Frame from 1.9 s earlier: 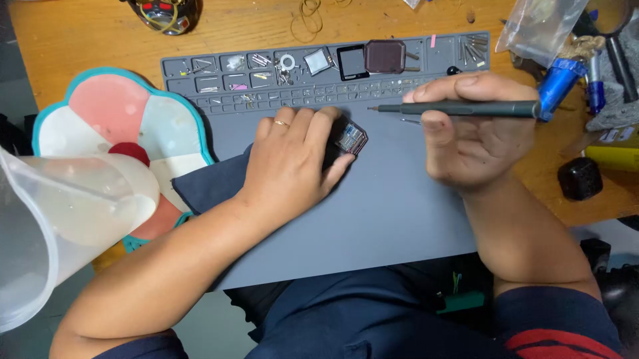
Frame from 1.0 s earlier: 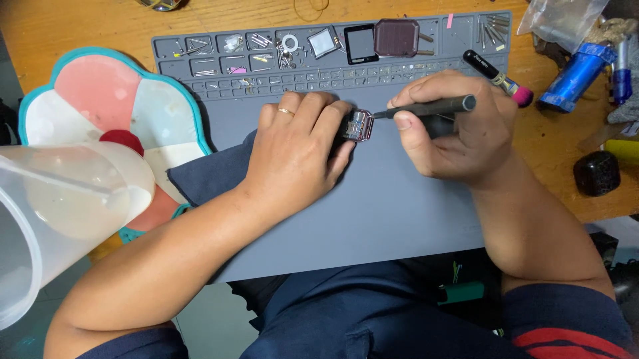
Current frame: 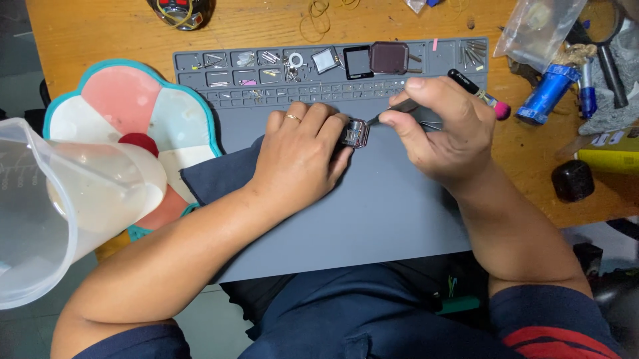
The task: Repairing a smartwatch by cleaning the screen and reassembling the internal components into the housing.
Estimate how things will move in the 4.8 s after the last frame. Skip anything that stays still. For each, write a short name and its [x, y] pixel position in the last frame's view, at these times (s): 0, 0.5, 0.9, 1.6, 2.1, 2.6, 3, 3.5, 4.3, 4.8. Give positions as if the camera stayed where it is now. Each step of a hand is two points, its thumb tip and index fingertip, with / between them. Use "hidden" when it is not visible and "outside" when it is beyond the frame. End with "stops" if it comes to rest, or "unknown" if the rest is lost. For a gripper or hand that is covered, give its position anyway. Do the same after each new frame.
dark grey precision screwdriver: [397, 110] [394, 108] [396, 112] [396, 109] [391, 113] [393, 113] [413, 105] [448, 54] [464, 94] [462, 102]
left hand: [349, 151]/[343, 121] [350, 150]/[341, 125] [351, 150]/[341, 125] [353, 150]/[343, 125] [357, 150]/[345, 125] [358, 152]/[347, 123] [357, 152]/[346, 123] [355, 148]/[346, 122] [344, 119]/[340, 70] [353, 127]/[357, 93]
right hand: [384, 110]/[417, 89] [394, 106]/[408, 81] [383, 123]/[408, 90] [379, 111]/[403, 89] [386, 116]/[396, 94] [386, 119]/[398, 87] [390, 113]/[432, 76] [444, 49]/[468, 17] [477, 95]/[512, 48] [476, 105]/[509, 61]

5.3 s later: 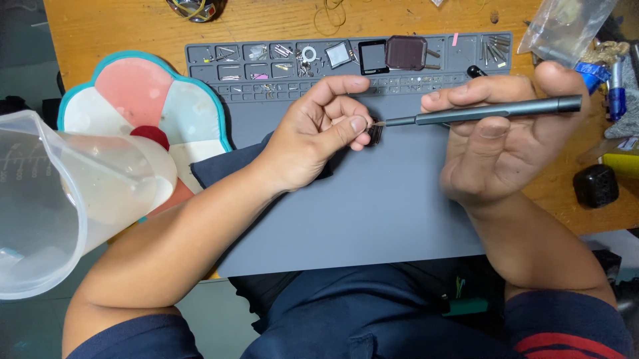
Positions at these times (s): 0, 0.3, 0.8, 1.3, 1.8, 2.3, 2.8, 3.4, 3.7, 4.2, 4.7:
dark grey precision screwdriver: [481, 113] [478, 112] [475, 117] [478, 120] [472, 114] [474, 112] [439, 120] [428, 124] [421, 127] [406, 120] [411, 126]
left hand: [361, 124]/[366, 86] [362, 124]/[366, 89] [363, 126]/[368, 94] [363, 127]/[370, 94] [362, 125]/[368, 90] [355, 155]/[378, 87] [359, 146]/[370, 85] stops
right hand: [499, 117]/[538, 75] [494, 116]/[537, 78] [487, 123]/[528, 82] [492, 124]/[521, 94] [482, 118]/[515, 99] [473, 118]/[509, 95] [426, 126]/[460, 103] [417, 127]/[442, 106] [407, 129]/[432, 111] [409, 126]/[427, 107] [391, 141]/[442, 114]

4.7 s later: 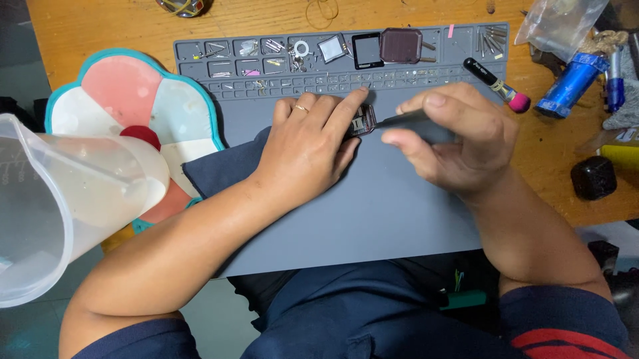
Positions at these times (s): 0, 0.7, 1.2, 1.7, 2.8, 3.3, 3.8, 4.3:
dark grey precision screwdriver: [404, 120] [401, 115] [408, 116] [401, 120] [406, 123] [407, 118] [437, 99] [417, 134]
left hand: [354, 137]/[363, 91] [354, 139]/[360, 96] [355, 140]/[362, 99] [355, 138]/[360, 98] [357, 139]/[361, 98] [356, 138]/[361, 98] [358, 142]/[364, 99] [341, 62]/[327, 51]
right hand: [384, 135]/[435, 107] [408, 120]/[423, 101] [401, 114]/[437, 99] [408, 126]/[423, 107] [390, 127]/[429, 117] [395, 120]/[432, 108] [437, 94]/[483, 65] [402, 114]/[393, 88]

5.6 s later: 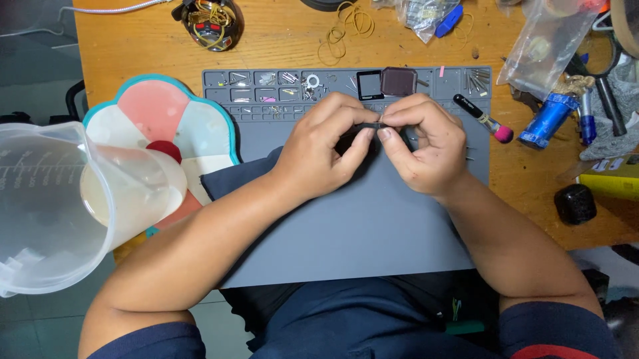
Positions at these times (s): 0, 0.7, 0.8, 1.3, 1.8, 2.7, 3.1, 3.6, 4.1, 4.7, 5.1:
dark blue cleaning cloth: [238, 176] [238, 176] [238, 176] [238, 176] [238, 176] [238, 176] [237, 185] [465, 281] [363, 194] [394, 202] [403, 188]
small square glass screen: [371, 126] [375, 113] [375, 119] [384, 126] [376, 118] [348, 99] [365, 137] [370, 244] [359, 166] hidden hidden
left hand: [371, 129]/[380, 120] [370, 125]/[375, 121] [368, 131]/[370, 132] [374, 134]/[383, 126] [367, 125]/[370, 122] [332, 96]/[339, 105] [340, 140]/[348, 146] [343, 261]/[348, 249] [343, 167]/[351, 172] [362, 177]/[374, 157] [368, 178]/[374, 179]
right hand: [383, 124]/[386, 120] [382, 127]/[380, 132] [389, 128]/[388, 120] [389, 133]/[386, 102] [385, 128]/[384, 107] [393, 111]/[392, 95] [316, 204]/[311, 189] [499, 242]/[465, 238] [366, 195]/[361, 167] [406, 177]/[395, 174] [417, 134]/[401, 152]

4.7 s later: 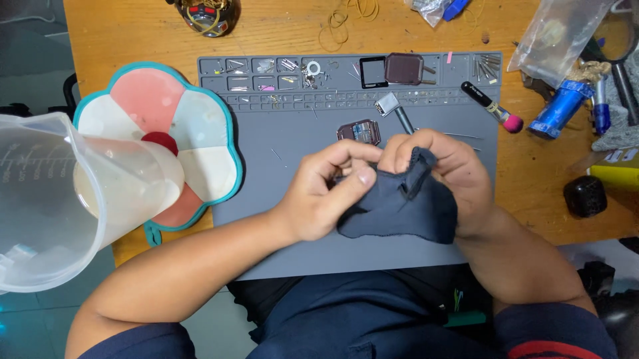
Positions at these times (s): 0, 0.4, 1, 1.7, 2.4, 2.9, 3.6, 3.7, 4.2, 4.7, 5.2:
dark blue cleaning cloth: [401, 201] [410, 186] [387, 173] [377, 176] [362, 176] [372, 171] [378, 164] [374, 162] [364, 167] [382, 163] [378, 150]
small square glass screen: hidden hidden [388, 144] [376, 149] [364, 154] [369, 157] [373, 149] [371, 143] [372, 141] stops
left hand: [367, 175]/[380, 154] [374, 176]/[380, 176] [350, 154]/[360, 119] [372, 169]/[369, 165] [350, 156]/[358, 150] [357, 164]/[363, 157] [359, 159]/[355, 139] [354, 155]/[354, 147] [355, 155]/[344, 130] [368, 164]/[366, 144] [377, 164]/[349, 159]
right hand: [415, 177]/[402, 172] [426, 130]/[408, 148] [415, 132]/[394, 147] [392, 145]/[378, 142] [375, 162]/[371, 158] [383, 156]/[382, 155] [389, 146]/[388, 149] [392, 141]/[389, 146] [372, 165]/[364, 152] [396, 146]/[398, 141] [399, 141]/[401, 133]

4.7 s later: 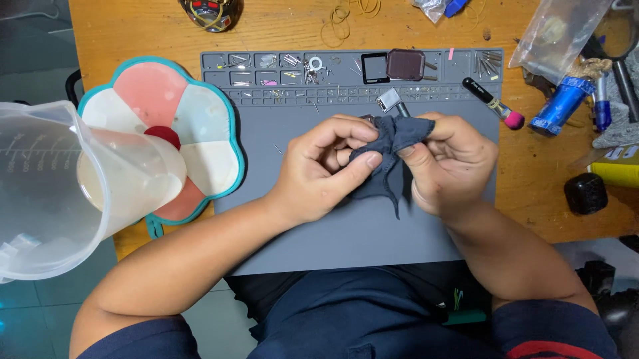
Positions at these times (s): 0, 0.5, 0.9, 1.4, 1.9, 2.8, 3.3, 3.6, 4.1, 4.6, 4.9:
dark blue cleaning cloth: [387, 155] [384, 142] [391, 150] [385, 142] [383, 147] [372, 158] [389, 161] [398, 159] [400, 177] stops
small square glass screen: [378, 131] [379, 130] [381, 128] [383, 125] [389, 139] [403, 142] [411, 144] [402, 155] [387, 166] [385, 165] hidden
left hand: [373, 156]/[371, 136] [382, 155]/[354, 150] [376, 156]/[365, 148] [362, 144]/[360, 135] [377, 151]/[364, 149] [376, 167]/[350, 173] [378, 194]/[371, 157] [357, 191]/[348, 148] [383, 179]/[385, 167] [380, 174]/[382, 170] [382, 178]/[383, 172]
right hand: [402, 138]/[403, 133] [404, 133]/[406, 126] [400, 132]/[406, 121] [393, 143]/[411, 137] [391, 141]/[400, 147] [412, 128]/[388, 139] [435, 127]/[429, 130] [433, 150]/[432, 141] [405, 152]/[412, 145] [406, 143]/[403, 142] [396, 144]/[393, 147]

